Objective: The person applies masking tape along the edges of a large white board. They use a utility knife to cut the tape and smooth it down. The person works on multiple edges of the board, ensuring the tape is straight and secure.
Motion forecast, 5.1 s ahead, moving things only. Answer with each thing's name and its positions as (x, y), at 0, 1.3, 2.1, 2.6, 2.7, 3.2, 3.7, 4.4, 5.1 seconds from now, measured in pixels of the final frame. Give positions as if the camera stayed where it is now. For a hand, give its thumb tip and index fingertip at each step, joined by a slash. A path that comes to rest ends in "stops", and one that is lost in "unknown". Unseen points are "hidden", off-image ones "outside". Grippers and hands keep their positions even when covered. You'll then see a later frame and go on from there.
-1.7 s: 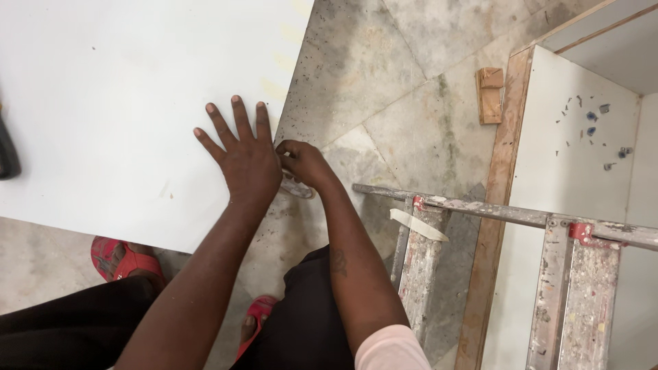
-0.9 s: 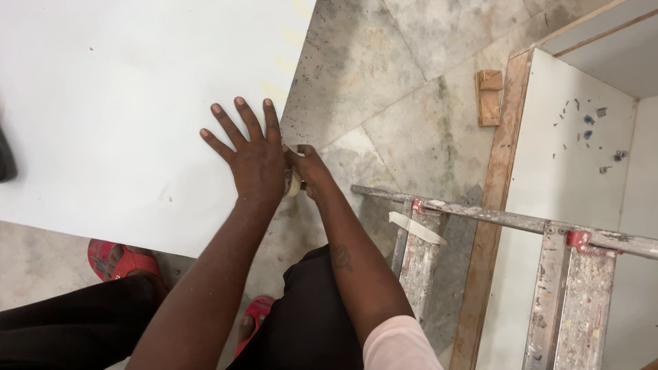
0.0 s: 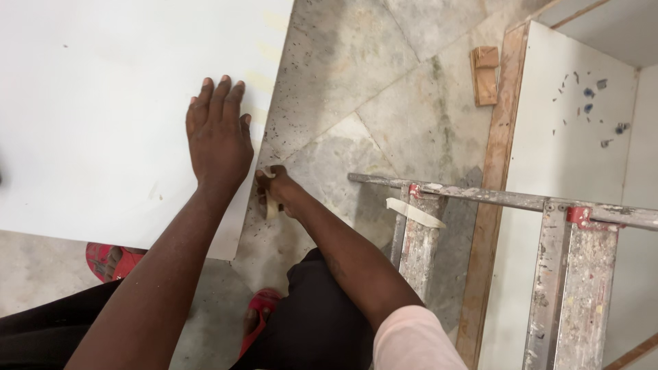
roll of masking tape: (270, 206) (281, 185) (277, 199) (278, 200) (278, 200) (282, 196) (283, 198) (275, 225) hidden
left hand: (246, 118)/(238, 87) (272, 175)/(260, 168) (239, 180)/(231, 184) (235, 179)/(227, 182) (236, 180)/(227, 183) (228, 172)/(194, 147) (261, 179)/(232, 140) (255, 177)/(241, 132) (239, 168)/(238, 136)
right hand: (259, 169)/(271, 165) (268, 194)/(265, 162) (260, 195)/(268, 184) (259, 190)/(265, 184) (259, 189)/(265, 183) (261, 185)/(265, 180) (268, 182)/(269, 184) (259, 186)/(256, 197) (267, 174)/(256, 182)

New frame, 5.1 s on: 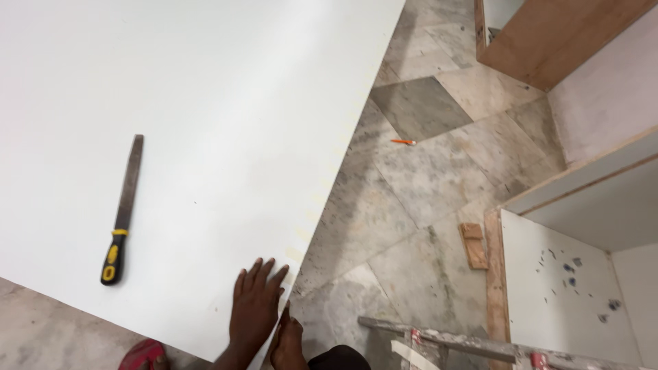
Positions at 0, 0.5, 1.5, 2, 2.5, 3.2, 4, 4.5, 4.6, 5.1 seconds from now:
roll of masking tape: hidden hidden (281, 332) (288, 353) (290, 351) (293, 345) (292, 349) stops
left hand: (277, 291)/(282, 266) (266, 291)/(274, 264) (278, 323)/(274, 321) (268, 320)/(260, 321) (260, 330)/(251, 333) (258, 325)/(250, 327) (257, 319)/(243, 292) (277, 330)/(257, 300) (276, 328)/(259, 298) (275, 324)/(265, 293)
right hand: (288, 304)/(277, 312) (300, 308)/(308, 302) (276, 338)/(286, 308) (278, 347)/(289, 333) (283, 345)/(287, 337) (282, 337)/(283, 332) (282, 338)/(282, 334) (282, 336)/(283, 326) (284, 337)/(284, 327) (278, 331)/(276, 327)

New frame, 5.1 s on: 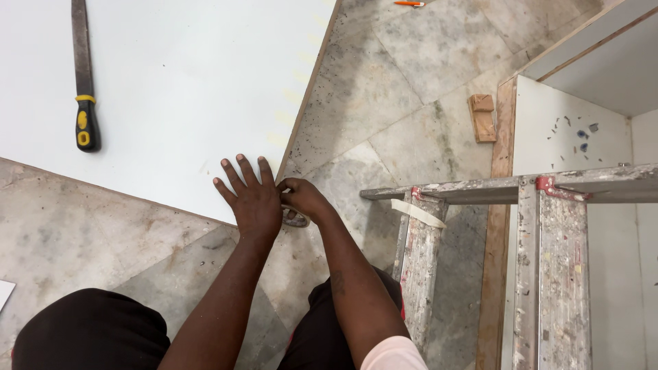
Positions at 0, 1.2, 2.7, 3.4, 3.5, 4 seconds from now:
roll of masking tape: (294, 217) (300, 202) (288, 206) (273, 225) (274, 225) (287, 238)
left hand: (274, 189)/(259, 158) (283, 196)/(259, 156) (238, 180)/(236, 191) (264, 212)/(255, 219) (262, 210)/(254, 218) (244, 210)/(237, 213)
right hand: (279, 197)/(276, 196) (298, 177)/(307, 179) (286, 203)/(286, 192) (258, 228)/(262, 199) (260, 229)/(265, 199) (272, 225)/(277, 217)

